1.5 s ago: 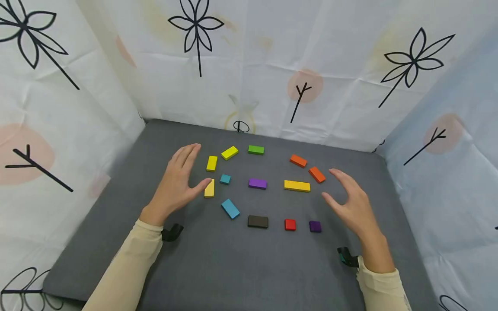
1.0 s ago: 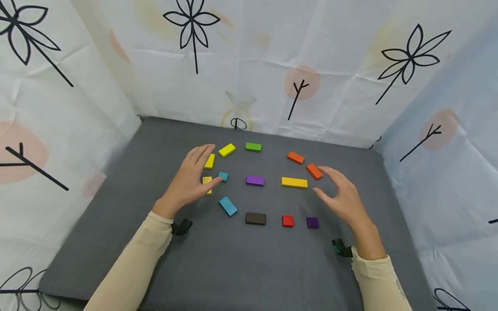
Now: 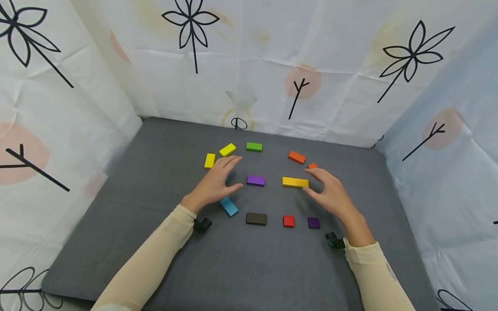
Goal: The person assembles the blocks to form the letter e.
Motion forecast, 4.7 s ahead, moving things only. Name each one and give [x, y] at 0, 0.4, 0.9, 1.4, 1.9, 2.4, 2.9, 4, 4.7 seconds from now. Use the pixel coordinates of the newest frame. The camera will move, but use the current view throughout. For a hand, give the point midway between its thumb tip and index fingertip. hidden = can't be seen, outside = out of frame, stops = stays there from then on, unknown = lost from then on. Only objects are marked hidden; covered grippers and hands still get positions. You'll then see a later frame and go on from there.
long yellow block: [295, 182] [295, 182] [295, 182] [295, 182] [295, 181] [295, 181] [295, 181] [284, 178] [281, 178]
right hand: [304, 181] [301, 180] [298, 181] [296, 182] [295, 182] [296, 183] [296, 182] [285, 179] [281, 179]

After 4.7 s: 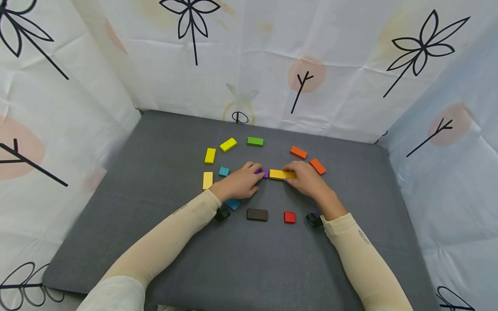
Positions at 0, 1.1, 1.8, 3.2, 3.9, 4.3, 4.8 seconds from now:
small teal square block: [224, 171] [224, 171] [224, 171] [224, 171] [225, 172] [228, 171] [238, 170]
left hand: [261, 181] [262, 182] [264, 182] [225, 170] [225, 173] [228, 171] [238, 170]
right hand: [282, 175] [280, 176] [280, 177] [267, 179] stops

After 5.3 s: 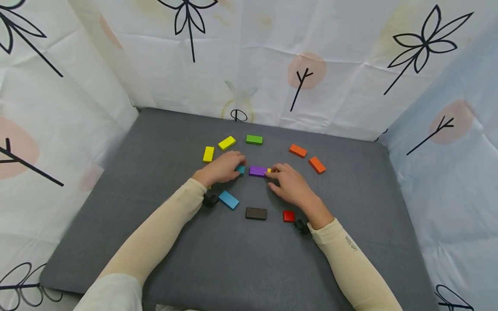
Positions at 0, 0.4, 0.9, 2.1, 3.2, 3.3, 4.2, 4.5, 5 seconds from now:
left hand: [242, 170] [246, 170] [247, 170] [247, 170] [272, 185] stops
right hand: [266, 180] [266, 180] [266, 180] [266, 179] [313, 161] [315, 161] stops

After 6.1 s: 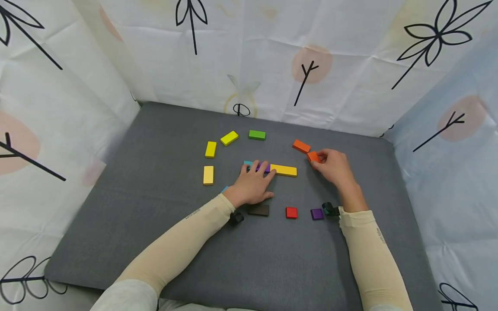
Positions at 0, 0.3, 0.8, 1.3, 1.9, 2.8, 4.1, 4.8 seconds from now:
orange rectangular block: [314, 157] [311, 156] [308, 157] [304, 156] [300, 155] [295, 157] stops
right hand: [315, 159] [313, 158] [309, 159] [305, 159] [301, 158] [297, 160] stops

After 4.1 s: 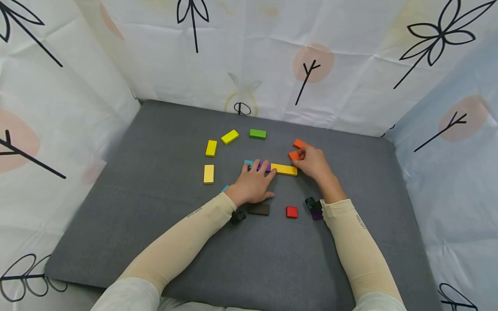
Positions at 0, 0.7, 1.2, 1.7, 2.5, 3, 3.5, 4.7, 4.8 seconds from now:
right hand: [296, 158] [295, 158] [297, 154] [311, 140] [304, 136] [301, 140] stops

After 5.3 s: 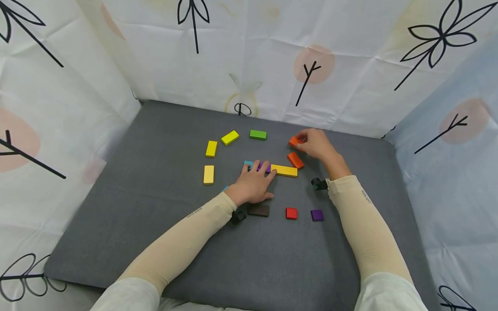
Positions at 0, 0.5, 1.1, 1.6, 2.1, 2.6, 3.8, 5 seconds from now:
orange rectangular block: [295, 143] [293, 141] [289, 140] [285, 141] [282, 143] [279, 146] [278, 149] [282, 149]
right hand: [295, 142] [293, 140] [289, 141] [285, 141] [281, 143] [279, 145] [277, 148] [276, 173]

